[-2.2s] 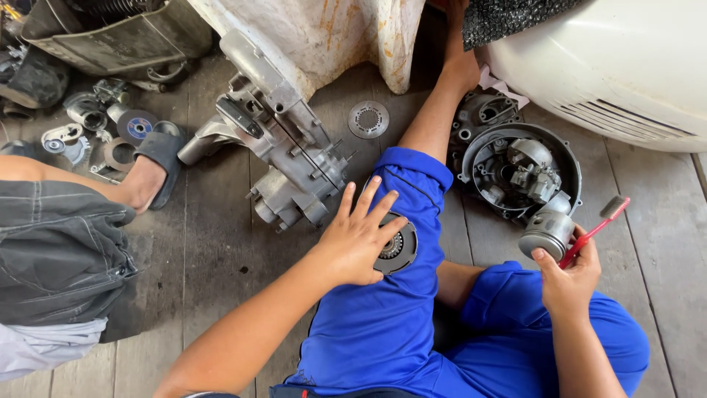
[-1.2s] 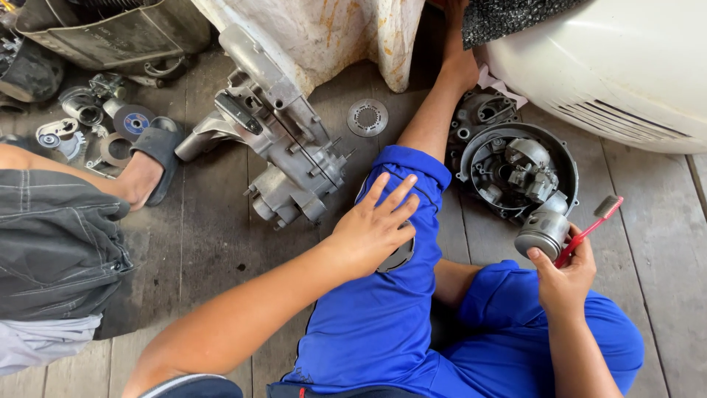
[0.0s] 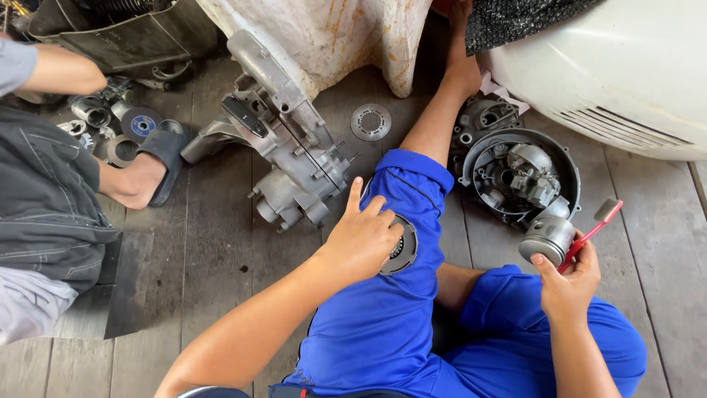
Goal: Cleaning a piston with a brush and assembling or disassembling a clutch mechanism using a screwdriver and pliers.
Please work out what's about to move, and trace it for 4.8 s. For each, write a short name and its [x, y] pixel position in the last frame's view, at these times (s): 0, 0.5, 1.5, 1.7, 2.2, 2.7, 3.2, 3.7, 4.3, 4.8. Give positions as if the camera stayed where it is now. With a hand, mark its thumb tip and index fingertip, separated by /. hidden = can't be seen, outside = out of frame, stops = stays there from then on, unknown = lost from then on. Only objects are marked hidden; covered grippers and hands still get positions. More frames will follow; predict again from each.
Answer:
silver metal piston: [547, 240] [551, 246] [499, 258] [507, 252] [516, 253] [516, 260] [523, 259] [515, 258] [503, 262] [486, 298]
red toothbrush: [589, 235] [595, 248] [549, 261] [560, 265] [568, 275] [566, 277] [568, 275] [563, 273] [549, 279] [518, 311]
left hand: [386, 243]/[385, 236] [393, 269]/[397, 232] [477, 279]/[493, 255] [478, 283]/[492, 254] [477, 287]/[492, 262] [481, 286]/[495, 263] [489, 286]/[502, 262] [481, 287]/[483, 249] [506, 291]/[495, 250] [483, 324]/[489, 269]
right hand: [538, 260]/[569, 231] [529, 266]/[577, 239] [495, 280]/[514, 245] [489, 277]/[534, 244] [488, 281]/[548, 243] [486, 284]/[544, 245] [491, 281]/[553, 247] [488, 281]/[550, 248] [479, 273]/[535, 247] [482, 331]/[491, 308]

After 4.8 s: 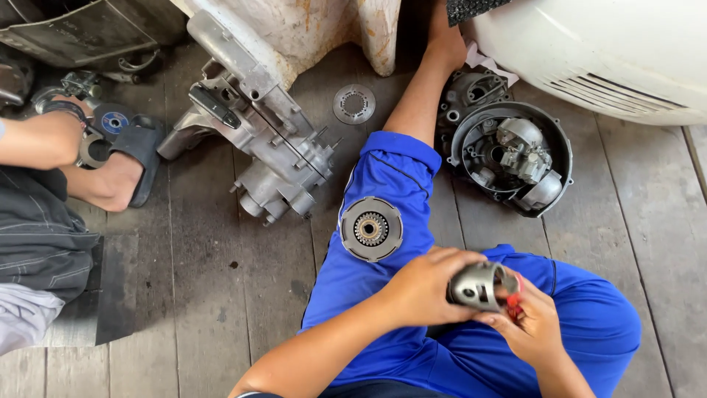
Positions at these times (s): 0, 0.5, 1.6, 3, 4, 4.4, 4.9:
silver metal piston: [481, 287] [515, 254] [554, 234] [488, 228] [486, 270] [475, 289] [464, 295]
red toothbrush: [514, 298] [573, 266] [610, 252] [522, 268] [570, 341] [590, 357] [611, 352]
round clutch assembly with center gear: [370, 229] [380, 233] [463, 214] hidden [462, 216] stops
left hand: [477, 316]/[482, 260] [399, 260]/[389, 203] [454, 231]/[476, 196] [475, 251]/[491, 213] [477, 263]/[489, 248] [468, 315]/[483, 260] [460, 328]/[479, 268]
right hand: [477, 321]/[486, 296] [523, 278]/[532, 271] [561, 250]/[567, 245] [529, 282]/[524, 264] [599, 353]/[582, 347] [647, 383]/[617, 363] [692, 372]/[651, 344]

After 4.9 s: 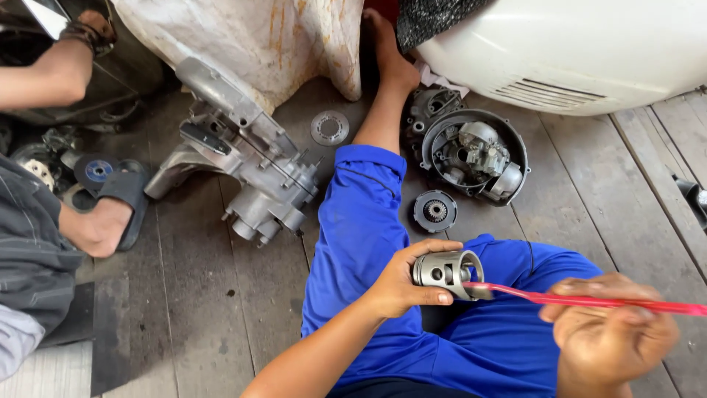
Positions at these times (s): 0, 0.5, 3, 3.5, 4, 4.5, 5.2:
silver metal piston: [447, 274] [415, 261] [157, 121] [447, 252] [458, 264] [457, 270] [452, 256]
red toothbrush: [574, 300] [493, 287] hidden [570, 275] [532, 289] [524, 297] [529, 273]
left hand: [448, 304]/[457, 249] [421, 290]/[420, 240] [170, 124]/[143, 105] [443, 275]/[466, 228] [459, 271]/[470, 248] [460, 251]/[465, 251] [459, 260]/[459, 240]
right hand: [637, 301]/[604, 286] [513, 292]/[495, 281] unknown

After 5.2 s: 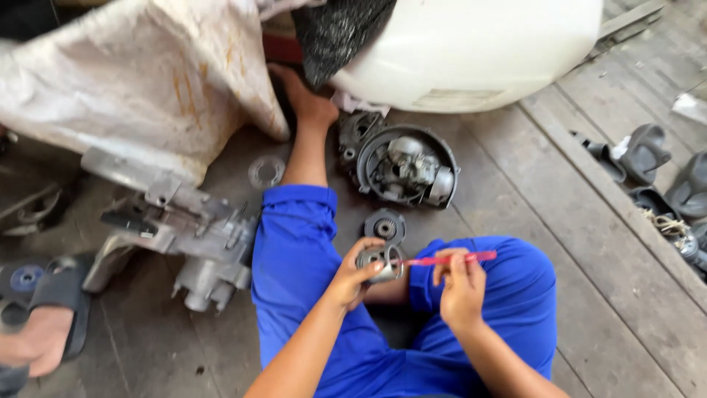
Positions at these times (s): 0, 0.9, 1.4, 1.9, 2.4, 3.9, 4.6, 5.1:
silver metal piston: [380, 263] [375, 257] [366, 257] [370, 254] [373, 258] [375, 254] [374, 258] [351, 225]
red toothbrush: [445, 260] [427, 256] [419, 259] [431, 252] [414, 268] [423, 268] [416, 284] [480, 223]
left hand: [385, 266]/[384, 245] [373, 247]/[376, 240] [366, 242]/[369, 241] [359, 241]/[365, 236] [361, 239]/[373, 240] [362, 232]/[374, 256] [363, 233]/[370, 257] [355, 234]/[337, 214]
right hand: [447, 260]/[429, 264] [438, 247]/[422, 252] [417, 257]/[400, 261] [438, 247]/[421, 251] [409, 265]/[395, 264] [408, 270]/[401, 268] [402, 282]/[398, 278] [489, 223]/[479, 219]

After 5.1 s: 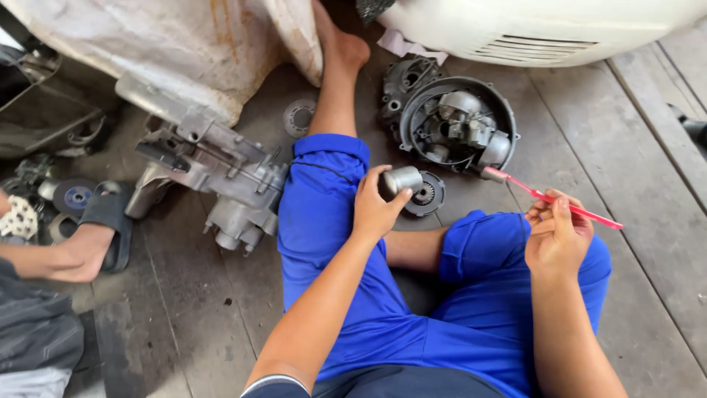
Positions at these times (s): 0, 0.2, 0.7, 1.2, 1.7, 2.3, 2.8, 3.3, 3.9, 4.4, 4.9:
silver metal piston: [401, 182] [405, 171] [384, 171] stops
red toothbrush: [552, 200] [566, 196] [682, 206] [625, 239] stops
thin metal retaining ring: hidden hidden hidden hidden hidden [123, 211] [447, 176] [462, 177] [471, 185] [470, 188] [466, 177]
left hand: [404, 194]/[388, 169] [399, 185]/[401, 156] [402, 185]/[390, 149] [120, 214]/[111, 193] [175, 221]/[141, 220] [95, 219]/[89, 220] [414, 182]/[412, 180] [431, 179]/[431, 186] [440, 189]/[454, 190] [338, 224]/[321, 226] [123, 163]/[125, 143]
right hand: [566, 201]/[554, 195] [596, 200]/[569, 184] [696, 217]/[695, 199] [595, 276]/[610, 260] [610, 278]/[640, 269] [615, 267]/[640, 254] [490, 208]/[490, 181] [495, 182]/[491, 187] [492, 193]/[494, 189] [485, 194]/[485, 192] [492, 196]/[493, 193]

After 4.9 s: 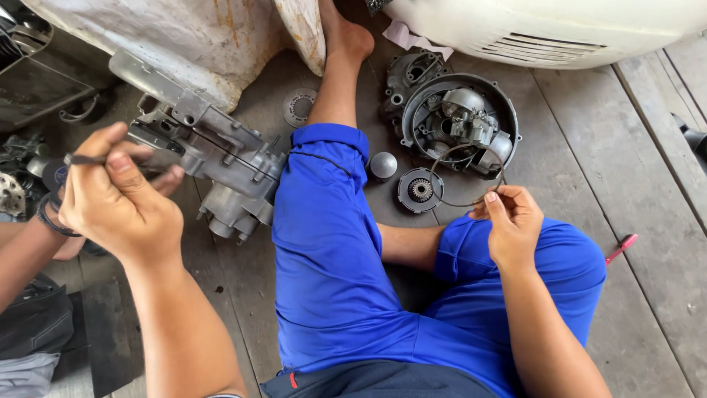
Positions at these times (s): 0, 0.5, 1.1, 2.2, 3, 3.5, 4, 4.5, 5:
round clutch assembly with center gear: [420, 190] [420, 190] [420, 190] [432, 196] [438, 194] [464, 183] [464, 238] [438, 254] [445, 265]
thin metal retaining ring: [467, 175] [608, 149] [628, 152] [571, 219] [571, 212] [539, 233] [464, 245] [437, 254] hidden
dark-handled screwdriver: [110, 161] [402, 179] [508, 192] [514, 172] stops
left hand: [109, 144]/[112, 122] [385, 155]/[390, 153] [485, 196]/[473, 185] [438, 213]/[419, 178] [440, 203]/[427, 179] [453, 188]/[449, 159] [448, 246]/[449, 198] [421, 265]/[429, 216] [428, 262]/[444, 223]
right hand: [492, 196]/[493, 193] [613, 184]/[620, 182] [633, 179]/[634, 180] [544, 217]/[536, 209] [613, 231]/[617, 228] [568, 261]/[561, 274] [474, 280]/[462, 276] [443, 285]/[459, 254] [422, 318]/[447, 224]

